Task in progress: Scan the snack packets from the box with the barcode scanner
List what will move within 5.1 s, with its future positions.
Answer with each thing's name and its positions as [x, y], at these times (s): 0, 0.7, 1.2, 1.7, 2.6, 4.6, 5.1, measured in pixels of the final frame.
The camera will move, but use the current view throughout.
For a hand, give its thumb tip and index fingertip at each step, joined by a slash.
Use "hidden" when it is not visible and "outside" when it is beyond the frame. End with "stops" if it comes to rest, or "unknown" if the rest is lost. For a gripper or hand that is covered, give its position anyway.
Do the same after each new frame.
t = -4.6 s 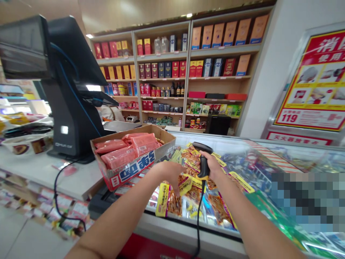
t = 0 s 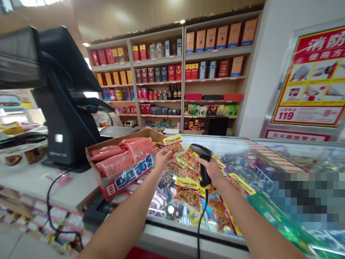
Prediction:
black handheld barcode scanner: [203, 162] [199, 168] [196, 165] [182, 148] [198, 169] [186, 152] [202, 164]
yellow-topped snack packet: hidden hidden hidden hidden [173, 151] [165, 141] hidden
left hand: [175, 150]/[170, 153] [173, 150]/[170, 152] [167, 147]/[166, 148] unknown
right hand: [196, 159]/[197, 164] [192, 167]/[195, 171] [188, 162]/[190, 167] [175, 145]/[177, 147] [190, 167]/[192, 171] [179, 149]/[181, 152] [194, 162]/[196, 167]

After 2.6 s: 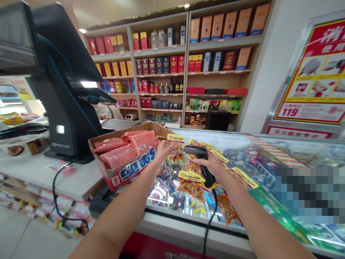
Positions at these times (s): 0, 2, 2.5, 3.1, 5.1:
black handheld barcode scanner: [202, 163] [190, 146] [206, 158] [204, 159] [187, 139]
yellow-topped snack packet: [176, 145] [168, 134] hidden hidden hidden
yellow-topped snack packet: hidden hidden [179, 153] [177, 145] hidden
left hand: [177, 144]/[170, 143] [172, 138]/[171, 140] [181, 160]/[174, 150] [171, 145]/[172, 144] unknown
right hand: [194, 161]/[196, 165] [183, 143]/[185, 146] [198, 156]/[200, 161] [196, 158]/[198, 162] [180, 136]/[182, 138]

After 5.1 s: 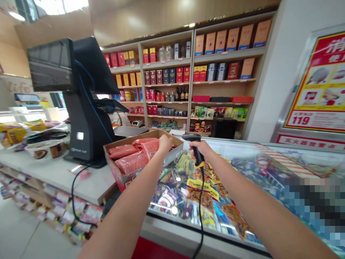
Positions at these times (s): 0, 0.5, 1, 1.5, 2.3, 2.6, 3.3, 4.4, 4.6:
black handheld barcode scanner: [195, 147] [220, 165] [219, 166] [215, 170] [215, 171] [214, 168] [199, 152] [218, 166] [218, 167]
yellow-topped snack packet: hidden [196, 166] [186, 156] [186, 150] [186, 150] [185, 147] [176, 142] hidden hidden
right hand: [189, 144]/[191, 146] [211, 160]/[214, 166] [209, 162]/[212, 167] [206, 168]/[209, 172] [206, 167]/[209, 173] [205, 165]/[207, 171] [192, 147]/[193, 151] [210, 162]/[212, 167] [210, 162]/[212, 167]

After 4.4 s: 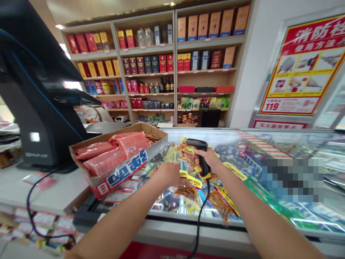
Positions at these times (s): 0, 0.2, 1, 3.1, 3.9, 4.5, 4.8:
black handheld barcode scanner: [201, 155] [201, 155] [197, 158] [181, 141] [202, 157] [200, 161] [199, 161]
yellow-topped snack packet: [187, 185] [188, 183] [167, 140] [153, 135] hidden hidden hidden
yellow-topped snack packet: hidden hidden [180, 178] [180, 178] [181, 159] [173, 144] [172, 143]
left hand: [188, 182]/[175, 171] [187, 188]/[179, 173] [165, 141]/[163, 143] [161, 135]/[161, 134] [177, 163]/[174, 158] [172, 147]/[169, 147] [171, 147]/[169, 147]
right hand: [193, 151]/[196, 156] [193, 151]/[195, 156] [189, 156]/[190, 161] [173, 138]/[175, 141] [193, 154]/[195, 159] [191, 158]/[194, 162] [190, 159]/[193, 162]

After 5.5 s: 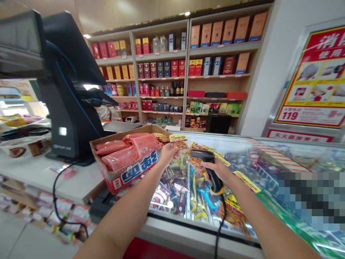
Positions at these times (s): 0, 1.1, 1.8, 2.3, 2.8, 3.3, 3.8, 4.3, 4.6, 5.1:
black handheld barcode scanner: [209, 167] [216, 155] [259, 174] [220, 169] [220, 165] [222, 166] [219, 170] [220, 170] [218, 170] [198, 154]
yellow-topped snack packet: [234, 211] [234, 211] [232, 204] [193, 169] [191, 175] [192, 148] [192, 146] [193, 147] [188, 145] [162, 144]
right hand: [200, 163]/[202, 166] [208, 149]/[209, 153] [248, 167]/[249, 172] [214, 162]/[215, 166] [213, 158]/[212, 161] [214, 163]/[214, 166] [211, 166]/[213, 171] [211, 166]/[214, 171] [209, 166]/[208, 166] [192, 152]/[192, 156]

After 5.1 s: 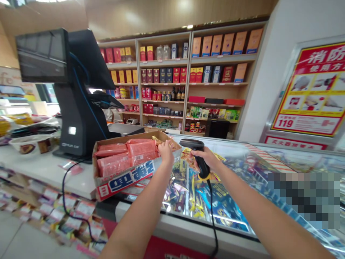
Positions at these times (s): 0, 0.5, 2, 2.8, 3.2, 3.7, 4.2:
black handheld barcode scanner: [198, 155] [221, 164] [219, 166] [204, 156] [203, 156] [225, 165] [224, 165]
yellow-topped snack packet: hidden hidden [190, 146] [167, 140] [166, 145] hidden hidden
right hand: [192, 153]/[192, 157] [214, 158]/[214, 162] [211, 164]/[213, 168] [197, 154]/[198, 158] [197, 154]/[197, 156] [219, 160]/[219, 165] [218, 161]/[217, 165]

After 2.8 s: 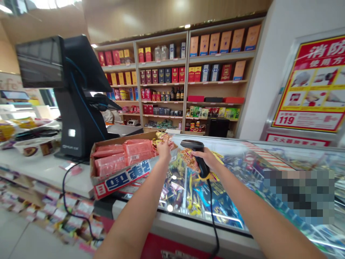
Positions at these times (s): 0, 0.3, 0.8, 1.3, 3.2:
black handheld barcode scanner: [198, 155] [197, 155] [220, 163] [219, 163] [213, 168]
yellow-topped snack packet: hidden hidden [188, 156] [189, 155] [178, 145]
left hand: [170, 138]/[167, 142] [167, 141]/[164, 143] [190, 160]/[187, 157] [185, 154]/[183, 156] [184, 149]/[180, 149]
right hand: [191, 153]/[193, 157] [191, 152]/[192, 155] [214, 159]/[214, 163] [213, 160]/[212, 164] [207, 164]/[205, 167]

